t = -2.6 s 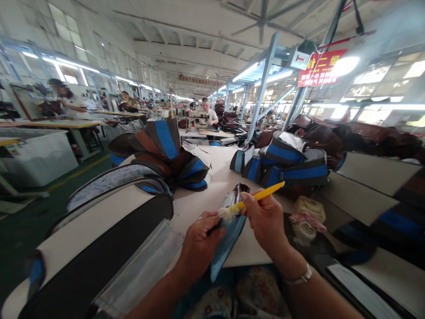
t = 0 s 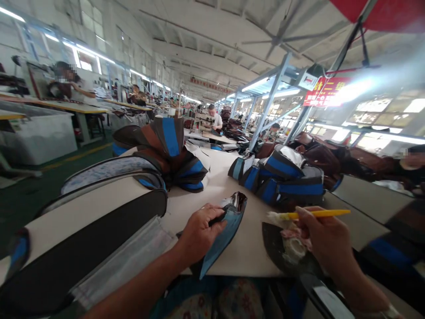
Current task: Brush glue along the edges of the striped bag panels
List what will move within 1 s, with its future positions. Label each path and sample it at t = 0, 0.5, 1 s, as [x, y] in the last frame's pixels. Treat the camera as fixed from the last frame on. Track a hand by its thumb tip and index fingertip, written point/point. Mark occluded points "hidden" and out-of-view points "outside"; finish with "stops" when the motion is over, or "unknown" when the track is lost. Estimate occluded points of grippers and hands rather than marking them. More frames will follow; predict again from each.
yellow-handled glue brush: [309, 214] [281, 201] [265, 213]
right hand: [299, 211]/[298, 219] [268, 194]/[268, 202] [260, 203]/[262, 210]

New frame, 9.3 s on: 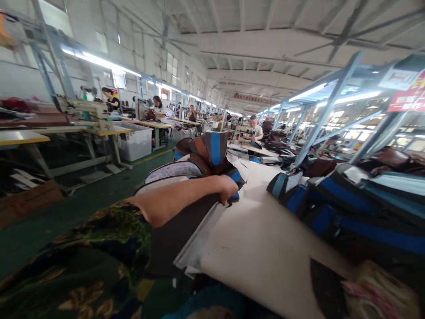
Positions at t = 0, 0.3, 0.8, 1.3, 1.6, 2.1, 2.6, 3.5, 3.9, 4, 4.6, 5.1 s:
yellow-handled glue brush: hidden hidden hidden outside [356, 246] [317, 236] [370, 258] [318, 251] [309, 276] [281, 270] [289, 228] [281, 219]
black bag panel with royal blue stripe: [189, 226] [253, 210] [255, 213] [259, 215] [264, 234] [264, 240] [269, 244] [266, 240] [260, 241] [252, 237] [243, 237] [242, 249]
left hand: [245, 177]/[242, 180] [254, 166]/[248, 159] [251, 238]/[249, 238] [262, 224]/[264, 221] [271, 241]/[274, 246] [273, 249]/[276, 252] [277, 251]/[283, 251] [287, 265]/[287, 267] [252, 233]/[253, 231] [240, 226]/[243, 226] [236, 225]/[238, 221] [240, 233]/[243, 229]

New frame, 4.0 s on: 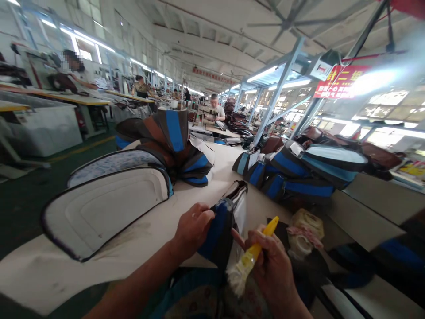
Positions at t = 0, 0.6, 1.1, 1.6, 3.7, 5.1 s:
yellow-handled glue brush: [254, 253] [260, 212] [252, 205] [267, 195] [355, 218] [305, 204]
black bag panel with royal blue stripe: [224, 226] [215, 229] [215, 242] [220, 235] [226, 222] [222, 227]
left hand: [211, 219]/[214, 217] [207, 219]/[209, 213] [212, 227]/[215, 221] [207, 215]/[209, 210] [237, 222]/[239, 225] [240, 238]/[243, 238]
right hand: [259, 234]/[260, 246] [261, 206]/[258, 211] [235, 204]/[234, 203] [257, 193]/[256, 195] [340, 212]/[338, 215] [279, 205]/[279, 215]

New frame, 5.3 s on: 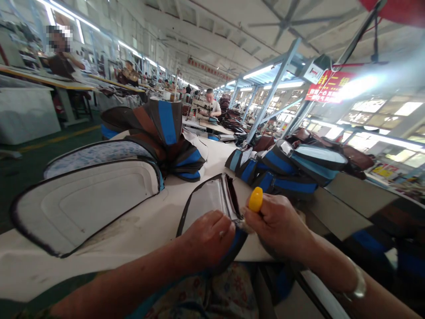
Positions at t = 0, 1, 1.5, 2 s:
yellow-handled glue brush: [251, 207] [261, 188] [205, 240] hidden
black bag panel with royal blue stripe: [212, 220] [209, 220] [188, 219] [189, 214]
left hand: [234, 233]/[234, 232] [214, 236]/[221, 231] [168, 207]/[174, 203] [174, 212]/[179, 205]
right hand: [249, 204]/[258, 218] [252, 191]/[260, 201] [211, 220]/[210, 228] unknown

